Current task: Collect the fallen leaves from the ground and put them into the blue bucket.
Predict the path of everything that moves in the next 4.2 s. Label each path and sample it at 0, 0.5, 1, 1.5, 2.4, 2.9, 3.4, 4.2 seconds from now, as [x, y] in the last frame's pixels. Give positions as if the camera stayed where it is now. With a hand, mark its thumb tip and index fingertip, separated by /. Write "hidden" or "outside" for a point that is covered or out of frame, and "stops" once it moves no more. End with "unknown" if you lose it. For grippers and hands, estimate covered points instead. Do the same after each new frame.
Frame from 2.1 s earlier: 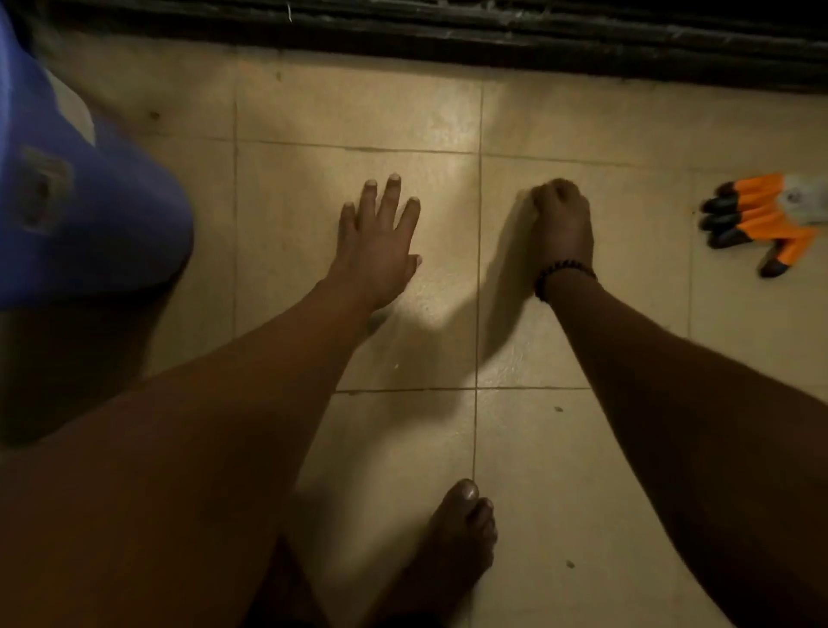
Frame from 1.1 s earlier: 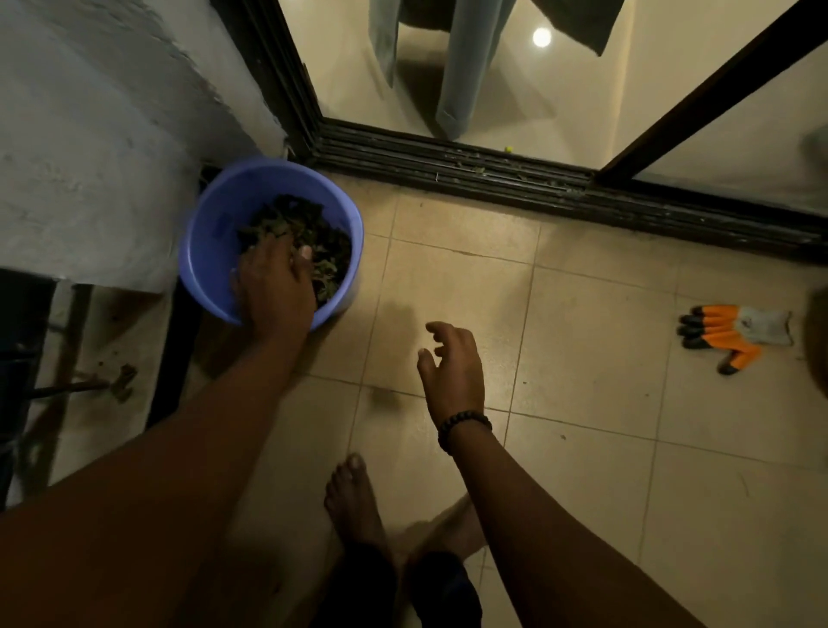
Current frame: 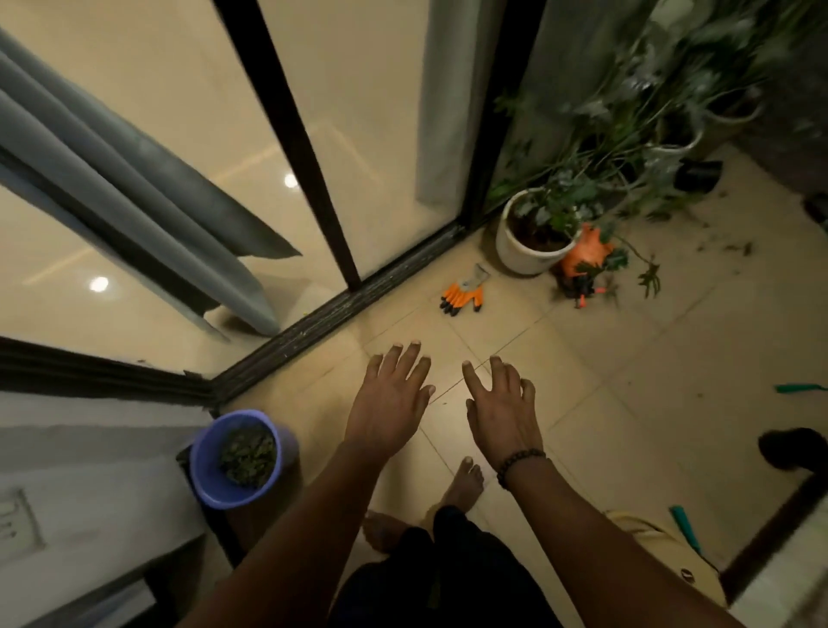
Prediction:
left hand: [430, 385]/[424, 354] [536, 272]/[536, 233] [714, 85]/[742, 16] [768, 194]/[793, 153] [775, 298]/[777, 291] [647, 371]/[654, 364] [637, 384]/[639, 378] [786, 236]/[799, 253]
right hand: [478, 411]/[474, 369] [564, 328]/[588, 281] [746, 173]/[822, 115] [795, 259]/outside outside [709, 394]/[710, 391] [705, 402]/[702, 401] [798, 247]/[793, 244]

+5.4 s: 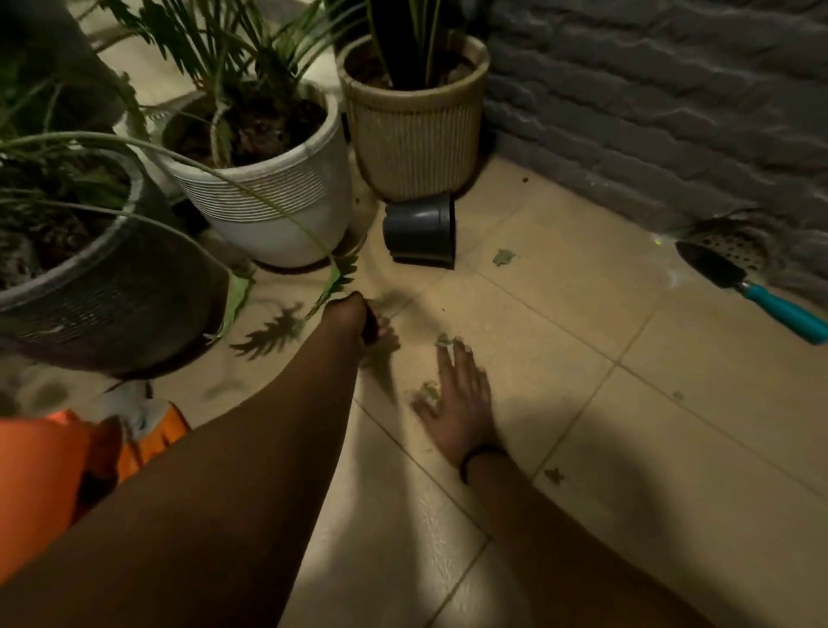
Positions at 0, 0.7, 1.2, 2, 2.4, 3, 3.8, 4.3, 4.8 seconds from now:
bunch of fallen green leaf pieces: [437, 373] [446, 374] [438, 254] [382, 311] [351, 311] [381, 328] [367, 343] [361, 349] [359, 364]
left hand: [357, 301]/[369, 308] [352, 314]/[372, 327] [391, 246]/[432, 259] [379, 282]/[388, 292] [356, 276]/[362, 300] [384, 297]/[392, 314] [360, 323]/[367, 332] [361, 315]/[375, 331] [356, 342]/[358, 355]
right hand: [408, 392]/[443, 343] [459, 397]/[440, 374] [433, 243]/[429, 226] [487, 352]/[481, 319] [470, 396]/[449, 371] [437, 362]/[477, 334] [498, 255]/[501, 237] [414, 371]/[414, 332] [385, 356]/[395, 319]

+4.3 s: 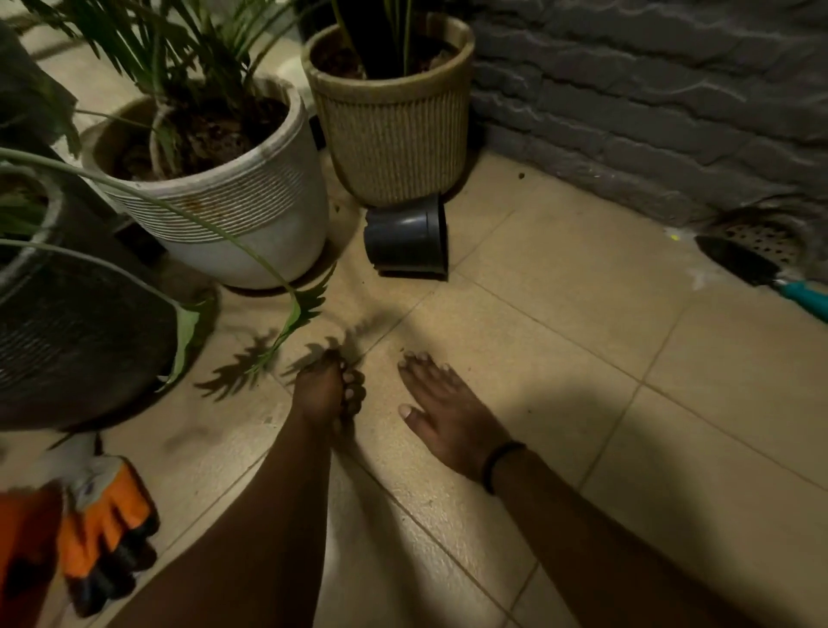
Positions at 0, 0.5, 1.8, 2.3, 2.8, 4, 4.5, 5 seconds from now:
bunch of fallen green leaf pieces: [343, 385] [343, 400] [397, 368] [324, 373] [248, 379] [315, 476] outside hidden
left hand: [343, 342]/[359, 360] [339, 372]/[341, 389] [391, 330]/[423, 344] unknown
right hand: [406, 407]/[404, 359] [372, 388]/[382, 343] [412, 324]/[396, 312] [383, 339]/[362, 304] [416, 407]/[469, 373] [466, 491]/[440, 480] outside/[387, 598] unknown

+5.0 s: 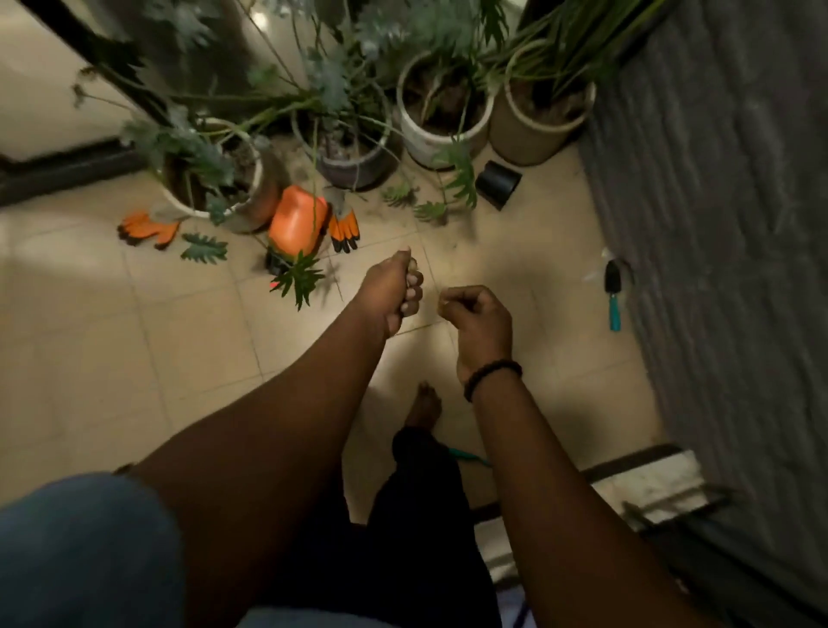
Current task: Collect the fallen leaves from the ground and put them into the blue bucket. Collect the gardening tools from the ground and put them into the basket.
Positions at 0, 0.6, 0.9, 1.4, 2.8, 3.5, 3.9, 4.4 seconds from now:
bunch of fallen green leaf pieces: [408, 278] hidden hidden hidden hidden outside outside hidden
left hand: [407, 252]/[412, 268] [207, 279]/[221, 295] [35, 347]/[48, 365] outside outside outside outside outside
right hand: [442, 309]/[445, 296] [328, 322]/[309, 317] [154, 344]/[115, 346] outside outside outside outside outside

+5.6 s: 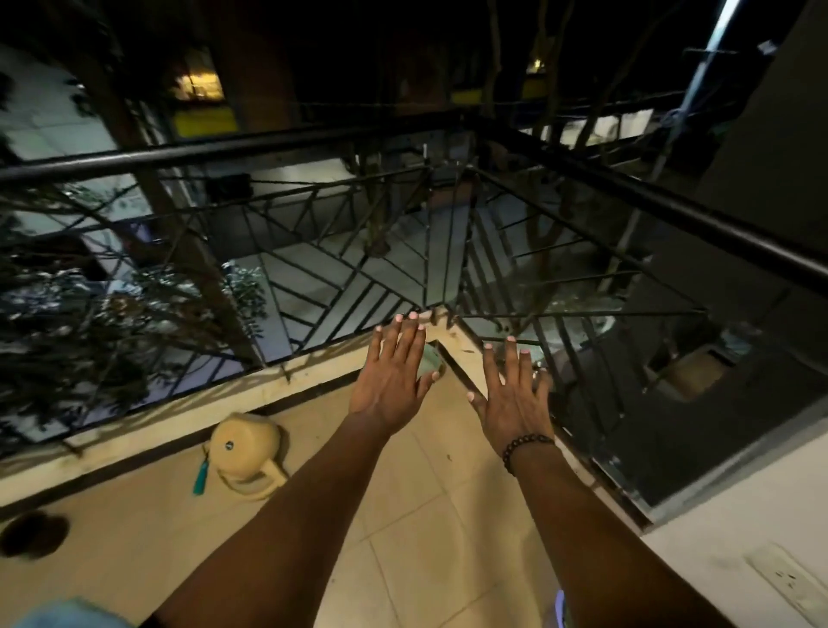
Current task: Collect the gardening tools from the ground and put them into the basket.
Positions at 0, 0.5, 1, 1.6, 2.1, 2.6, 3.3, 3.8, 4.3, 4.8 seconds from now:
teal-handled three-prong hand rake: [202, 474] [202, 474] [202, 474] [202, 474] [202, 474] [202, 474] [202, 474] [126, 498] [33, 527] outside
left hand: [434, 367]/[417, 320] [300, 506]/[267, 463] [164, 533]/[111, 504] [101, 482]/[34, 472] outside outside [94, 528]/[69, 526] [53, 549]/[29, 550] outside/[32, 541] outside
right hand: [470, 390]/[491, 344] [365, 496]/[373, 438] [250, 501]/[243, 443] [182, 441]/[162, 397] [82, 447]/[56, 409] [7, 442]/outside [155, 495]/[158, 479] unknown

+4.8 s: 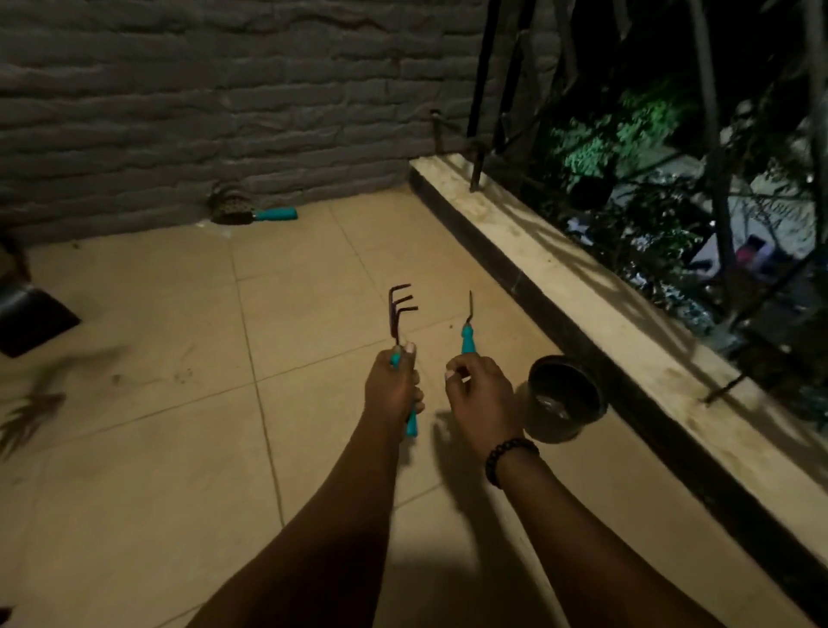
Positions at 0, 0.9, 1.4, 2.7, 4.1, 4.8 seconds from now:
teal-handled three-prong hand rake: [400, 355] [327, 327] [248, 320] [44, 72] [124, 209] [172, 147]
teal-handled thin weeder: [468, 333] [469, 330] [429, 323] [120, 162] [162, 231] [218, 182]
teal-handled trowel: [255, 215] [255, 215] [255, 215] [255, 215] [265, 231] [251, 171]
left hand: [409, 343]/[413, 358] [334, 326]/[332, 330] [263, 316]/[258, 322] [103, 95]/[63, 88] [146, 202]/[133, 208] [194, 142]/[191, 152]
right hand: [452, 369]/[449, 364] [463, 364]/[463, 352] [419, 326]/[422, 340] [268, 182]/[270, 167] [263, 233]/[270, 222] [235, 166]/[237, 174]

